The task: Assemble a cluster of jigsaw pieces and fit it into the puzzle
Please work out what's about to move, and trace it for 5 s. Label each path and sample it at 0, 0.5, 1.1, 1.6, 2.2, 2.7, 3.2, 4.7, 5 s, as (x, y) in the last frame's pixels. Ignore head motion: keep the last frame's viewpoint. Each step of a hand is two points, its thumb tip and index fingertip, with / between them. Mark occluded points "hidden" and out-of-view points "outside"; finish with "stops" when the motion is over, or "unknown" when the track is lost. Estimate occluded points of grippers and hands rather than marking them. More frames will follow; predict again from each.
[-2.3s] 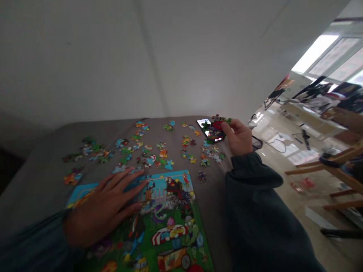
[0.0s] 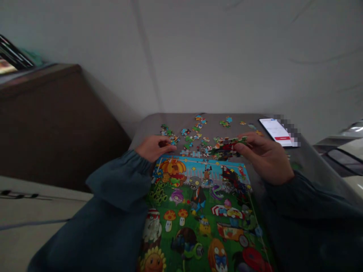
jigsaw cluster with red cap picture: (227, 147) (225, 152) (224, 153) (223, 153) (226, 152) (233, 149) (228, 151) (216, 161) (218, 159)
purple jigsaw piece: hidden hidden hidden (170, 162) (208, 166) (213, 170) (207, 159) hidden hidden
left hand: (176, 148)/(170, 149) (179, 146)/(169, 156) (174, 164)/(172, 152) (176, 167)/(169, 162) (212, 167)/(205, 163) (219, 174)/(215, 164) (218, 164)/(209, 162) (218, 167)/(212, 170) (215, 169)/(206, 175)
right hand: (232, 145)/(232, 148) (231, 151)/(232, 154) (230, 152)/(230, 153) (230, 152)/(232, 155) (235, 152)/(235, 154) (239, 150)/(239, 153) (236, 152)/(231, 153) (216, 159)/(219, 166) (221, 162)/(227, 168)

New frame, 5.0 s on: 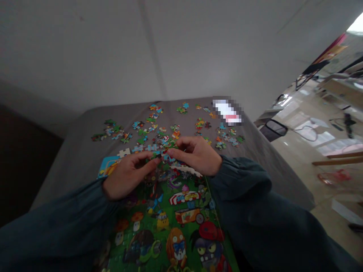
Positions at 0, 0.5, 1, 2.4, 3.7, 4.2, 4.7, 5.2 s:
jigsaw cluster with red cap picture: (166, 152) (189, 148) (191, 139) (167, 145) (167, 147) (170, 150) stops
left hand: (165, 164)/(159, 171) (167, 175)/(163, 161) (187, 172)/(192, 167) (173, 154)/(170, 152) (168, 154)/(161, 155) (168, 161)/(165, 152) (177, 166)/(172, 152) (178, 174)/(173, 153)
right hand: (164, 156)/(176, 159) (186, 150)/(191, 152) (184, 142)/(192, 146) (168, 147)/(174, 155) (167, 152)/(172, 158) (168, 153)/(169, 156) (166, 152)/(168, 155) (166, 154)/(163, 151)

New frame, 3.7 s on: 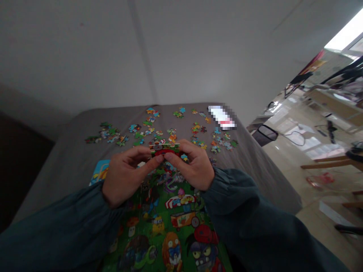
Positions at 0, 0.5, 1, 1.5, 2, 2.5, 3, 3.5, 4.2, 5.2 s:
left hand: (165, 158)/(158, 159) (165, 164)/(162, 155) (174, 170)/(169, 155) (175, 177)/(170, 156) (175, 175)/(165, 153) (172, 168)/(168, 157) (173, 168)/(165, 157) (174, 167)/(166, 165) (170, 164)/(168, 165) (172, 167)/(162, 153)
right hand: (164, 155)/(169, 161) (165, 157)/(167, 160) (163, 156)/(165, 159) (163, 158)/(161, 155) (162, 158)/(163, 160) (163, 159)/(165, 164) (164, 157)/(168, 164) (166, 157)/(170, 165) (167, 156)/(169, 162) (164, 156)/(168, 163)

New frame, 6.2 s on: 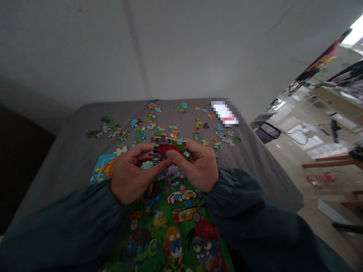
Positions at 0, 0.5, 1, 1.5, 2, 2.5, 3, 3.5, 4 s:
jigsaw cluster with red cap picture: (169, 149) (170, 149) (170, 148) (170, 148) (169, 148) (177, 139) (177, 141) (176, 140) (175, 143)
green jigsaw piece: hidden hidden hidden hidden hidden hidden (140, 155) (145, 155) (151, 156)
left hand: (173, 163)/(161, 150) (173, 160)/(168, 156) (170, 158)/(166, 160) (169, 158)/(167, 161) (171, 159)/(166, 159) (130, 149)/(131, 143) (142, 162)/(143, 160) (154, 174)/(154, 163) (155, 162)/(150, 160)
right hand: (166, 152)/(168, 159) (167, 152)/(166, 154) (168, 152)/(167, 153) (168, 151)/(166, 151) (167, 151)/(169, 155) (174, 143)/(173, 143) (174, 145)/(177, 151) (173, 146)/(176, 150) (171, 148)/(170, 147)

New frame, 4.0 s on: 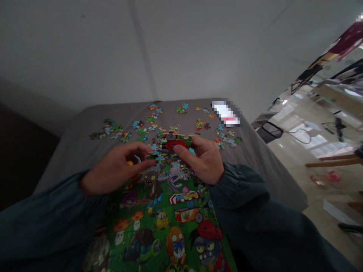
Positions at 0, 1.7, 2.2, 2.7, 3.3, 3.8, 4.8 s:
orange jigsaw piece with pale back: (123, 151) (123, 151) (123, 151) (117, 146) (142, 143) hidden hidden
left hand: (157, 163)/(152, 160) (134, 139)/(142, 143) (134, 154)/(133, 149) (120, 144)/(121, 148) (140, 144)/(135, 141) (137, 156)/(137, 148) (124, 142)/(122, 135)
right hand: (173, 149)/(171, 147) (170, 151)/(171, 150) (172, 150)/(177, 156) (172, 150)/(177, 155) (175, 147)/(176, 151) (178, 143)/(177, 146) (177, 144)/(177, 143)

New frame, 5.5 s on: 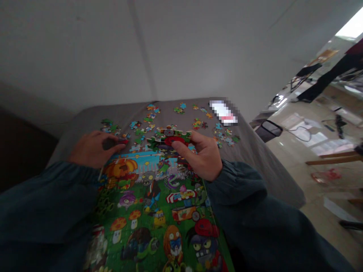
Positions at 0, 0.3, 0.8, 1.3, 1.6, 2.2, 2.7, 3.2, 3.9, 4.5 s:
jigsaw cluster with red cap picture: (171, 141) (171, 139) (169, 141) (167, 143) (166, 145) (166, 145) (165, 148) (169, 143) stops
dark purple and red jigsaw piece: (125, 141) (127, 135) (166, 161) (167, 163) (168, 165) (168, 163) hidden hidden hidden hidden
left hand: (125, 144)/(118, 142) (130, 141)/(124, 139) (182, 172)/(174, 172) (183, 171)/(173, 169) (181, 171)/(173, 172) (177, 168)/(171, 173) (175, 167)/(171, 171) unknown
right hand: (172, 144)/(172, 143) (171, 142)/(172, 144) (171, 144)/(169, 147) (168, 147)/(167, 148) (167, 148)/(168, 150) (167, 149)/(168, 150) (166, 153)/(168, 157) (171, 148)/(174, 153) (173, 145)/(178, 153) (173, 145)/(176, 150)

